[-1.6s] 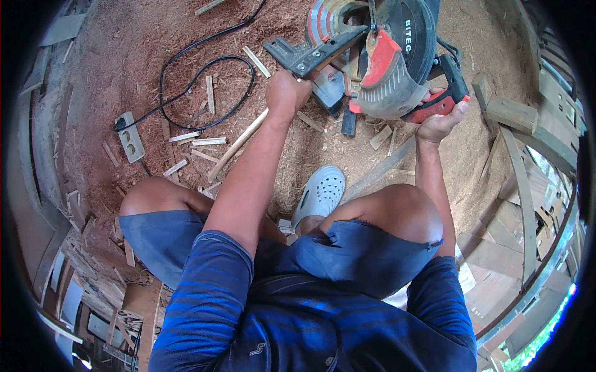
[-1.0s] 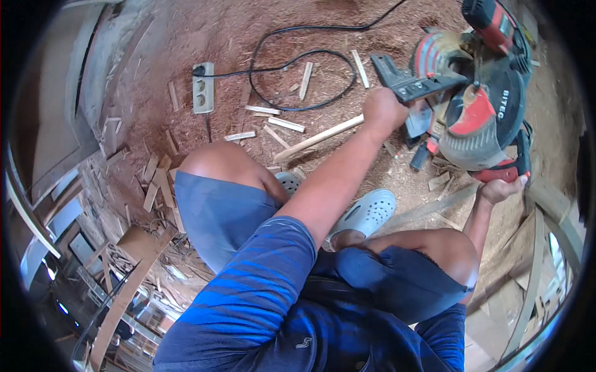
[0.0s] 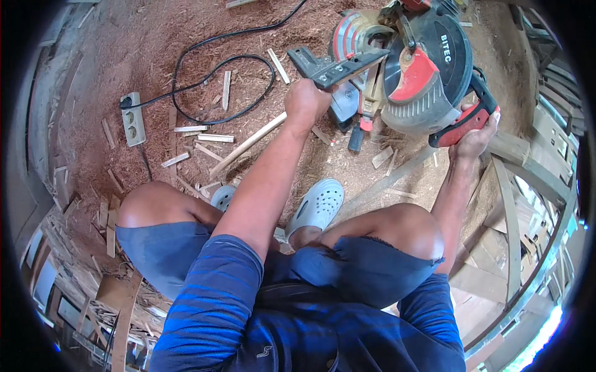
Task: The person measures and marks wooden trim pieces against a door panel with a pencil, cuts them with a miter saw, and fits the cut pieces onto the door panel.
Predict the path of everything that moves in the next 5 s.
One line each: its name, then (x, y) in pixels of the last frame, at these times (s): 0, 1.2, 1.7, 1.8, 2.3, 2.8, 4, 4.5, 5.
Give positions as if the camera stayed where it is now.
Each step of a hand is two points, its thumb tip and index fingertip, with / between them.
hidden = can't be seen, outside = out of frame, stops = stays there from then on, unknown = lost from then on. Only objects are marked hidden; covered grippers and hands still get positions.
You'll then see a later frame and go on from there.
red and grey miter saw: (424, 70) (415, 63) (415, 61) (414, 60) (415, 63) (418, 66) (427, 63) (412, 52) (411, 22)
thin wooden trim strip: (282, 118) (281, 107) (280, 109) (281, 109) (282, 112) (286, 111) (286, 114) (217, 124) (79, 282)
left hand: (334, 88)/(316, 90) (302, 99)/(289, 105) (308, 102)/(294, 99) (307, 99)/(297, 99) (326, 89)/(303, 96) (319, 94)/(308, 93) (325, 95)/(298, 103) (264, 113)/(238, 122) (96, 271)/(100, 248)
right hand: (502, 115)/(475, 104) (490, 110)/(458, 98) (489, 107)/(458, 96) (488, 107)/(458, 96) (490, 110)/(459, 100) (492, 110)/(461, 104) (502, 112)/(473, 100) (496, 88)/(465, 86) (467, 116)/(461, 115)

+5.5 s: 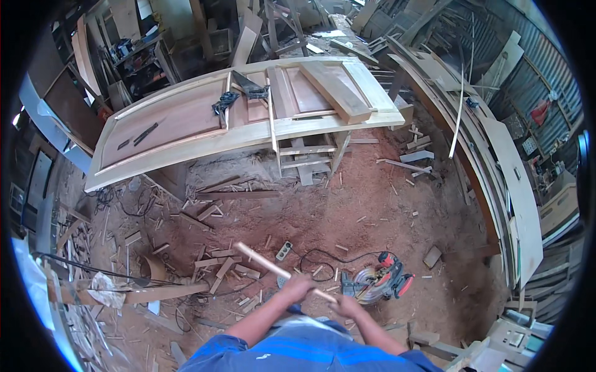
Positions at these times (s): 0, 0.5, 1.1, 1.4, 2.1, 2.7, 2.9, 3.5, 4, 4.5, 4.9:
thin wooden trim strip: (285, 273) (298, 159) (274, 92) (271, 94) (272, 95) (271, 91) (271, 90) (278, 93) (222, 87) (196, 107) (199, 107)
thin wooden trim strip: (271, 116) (271, 116) (271, 116) (271, 116) (271, 116) (271, 116) (271, 116) (282, 118) (237, 104) (204, 116) (208, 110)
hand saw with dark handle: (250, 86) (250, 86) (250, 86) (250, 86) (250, 86) (250, 86) (250, 86) (250, 85) (203, 94) (190, 123) (194, 113)
left hand: (312, 293)/(311, 289) (263, 210)/(262, 205) (278, 172)/(274, 171) (268, 159)/(265, 159) (269, 141)/(269, 141) (264, 134)/(263, 135) (262, 134)/(261, 135) (260, 100)/(261, 107) (200, 115)/(201, 117) (186, 136)/(187, 142) (228, 109)/(225, 106)
right hand: (326, 306)/(331, 302) (311, 208)/(312, 210) (280, 123)/(280, 115) (280, 123)/(280, 115) (285, 123)/(283, 122) (277, 125)/(284, 120) (274, 124)/(284, 116) (280, 126)/(288, 124) (235, 111)/(242, 109) (208, 129)/(211, 127) (315, 113)/(328, 104)

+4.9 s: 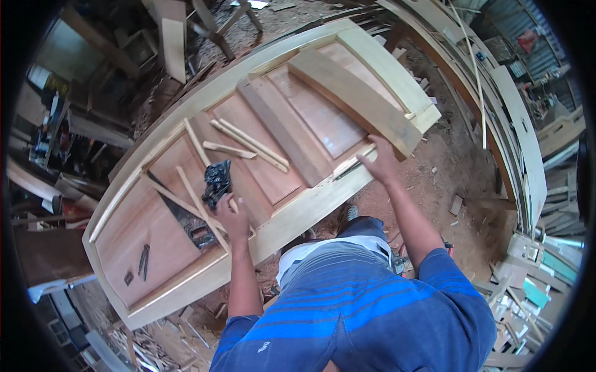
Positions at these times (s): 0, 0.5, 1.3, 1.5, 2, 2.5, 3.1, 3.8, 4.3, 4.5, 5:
wide wooden plank: (356, 100) (350, 99) (354, 109) (343, 117) (322, 121) (314, 122) (310, 97) stops
long wooden trim strip: (477, 74) (477, 74) (477, 74) (477, 74) (477, 74) (485, 91) (511, 121) (510, 193) (519, 293) (513, 304) (500, 298)
left hand: (236, 199)/(227, 194) (333, 195)/(327, 191) (353, 115)/(347, 118) (340, 116)/(341, 120) (325, 115)/(320, 119) (335, 109)/(319, 111) (456, 132)/(454, 130) (493, 178)/(492, 185) (486, 281)/(487, 279) (472, 318)/(471, 318) (471, 307)/(465, 310)
right hand: (359, 158)/(371, 136) (376, 150)/(388, 110) (402, 142)/(400, 146) (389, 162)/(388, 165) (414, 153)/(410, 152) (476, 144)/(477, 147) (468, 205)/(466, 208) (384, 341)/(385, 343) outside outside unknown

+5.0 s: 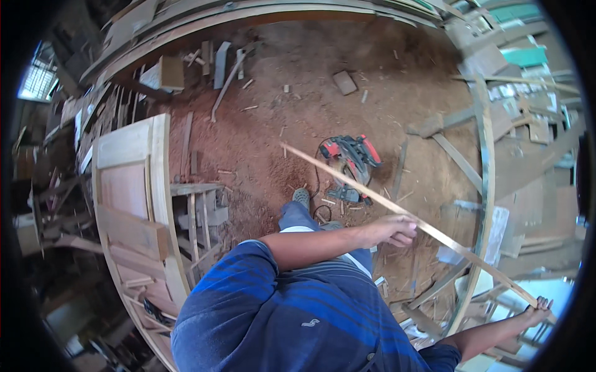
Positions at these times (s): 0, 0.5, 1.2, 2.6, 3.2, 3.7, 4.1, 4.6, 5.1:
red and grey miter saw: (350, 166) (350, 166) (350, 166) (350, 166) (367, 165) (362, 169) (354, 172) (351, 163) (361, 172)
long wooden trim strip: (419, 223) (414, 200) (364, 222) (341, 201) (335, 204) (333, 215) (340, 230) (339, 240) (329, 224)
left hand: (412, 225)/(416, 225) (349, 263)/(346, 259) (396, 296)/(396, 296) (310, 223)/(306, 228) (303, 224)/(299, 229) (311, 229)/(309, 234) (321, 241)/(316, 244) (336, 222)/(332, 229) (317, 237)/(308, 241)
right hand: (548, 303)/(551, 297) (523, 163)/(514, 158) (411, 186)/(400, 188) (372, 142)/(379, 140) (361, 139)/(361, 139) (357, 134)/(356, 131) (353, 133)/(352, 127) (360, 122)/(358, 117) (363, 139)/(361, 136)

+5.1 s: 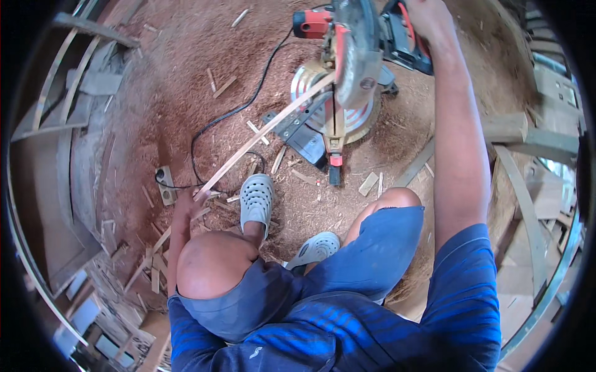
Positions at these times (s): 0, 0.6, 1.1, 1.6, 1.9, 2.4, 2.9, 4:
red and grey miter saw: (356, 56) (352, 68) (355, 65) (355, 65) (355, 65) (351, 67) (352, 74) (355, 95)
long wooden trim strip: (219, 175) (234, 180) (254, 176) (270, 171) (255, 177) (266, 170) (252, 186) (248, 189)
left hand: (208, 193)/(196, 191) (228, 184)/(227, 195) (249, 180)/(246, 188) (264, 177)/(259, 186) (257, 175)/(251, 185) (280, 159)/(274, 163) (271, 163)/(271, 174) (272, 165)/(273, 178)
right hand: outside outside (419, 69)/(411, 63) (379, 81)/(380, 77) (471, 25)/(440, 18) outside/(399, 11) (425, 21)/(409, 41) (433, 85)/(407, 96)

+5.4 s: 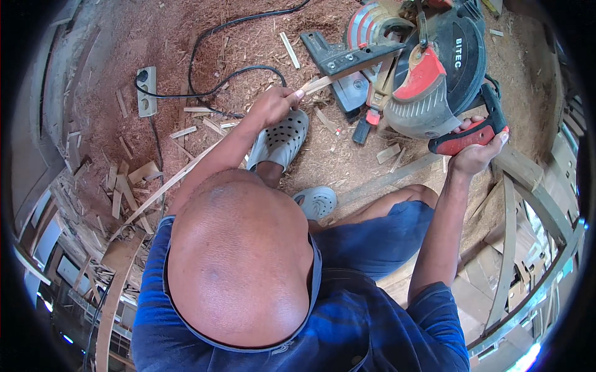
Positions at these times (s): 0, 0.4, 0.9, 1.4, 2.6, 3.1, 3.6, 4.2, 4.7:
red and grey miter saw: (436, 74) (433, 75) (430, 75) (422, 77) (451, 54) (466, 40) (457, 27) hidden hidden
long wooden trim strip: (256, 113) (257, 113) (257, 113) (257, 112) (260, 114) (265, 116) (235, 94) hidden hidden
left hand: (301, 94)/(293, 109) (302, 93)/(293, 110) (302, 92)/(293, 109) (302, 93)/(293, 109) (294, 93)/(290, 111) (277, 116)/(264, 122) (229, 104)/(212, 106) unknown
right hand: (505, 135)/(477, 117) (501, 136)/(472, 117) (497, 139)/(470, 119) (485, 143)/(458, 122) (534, 61)/(526, 62) unknown

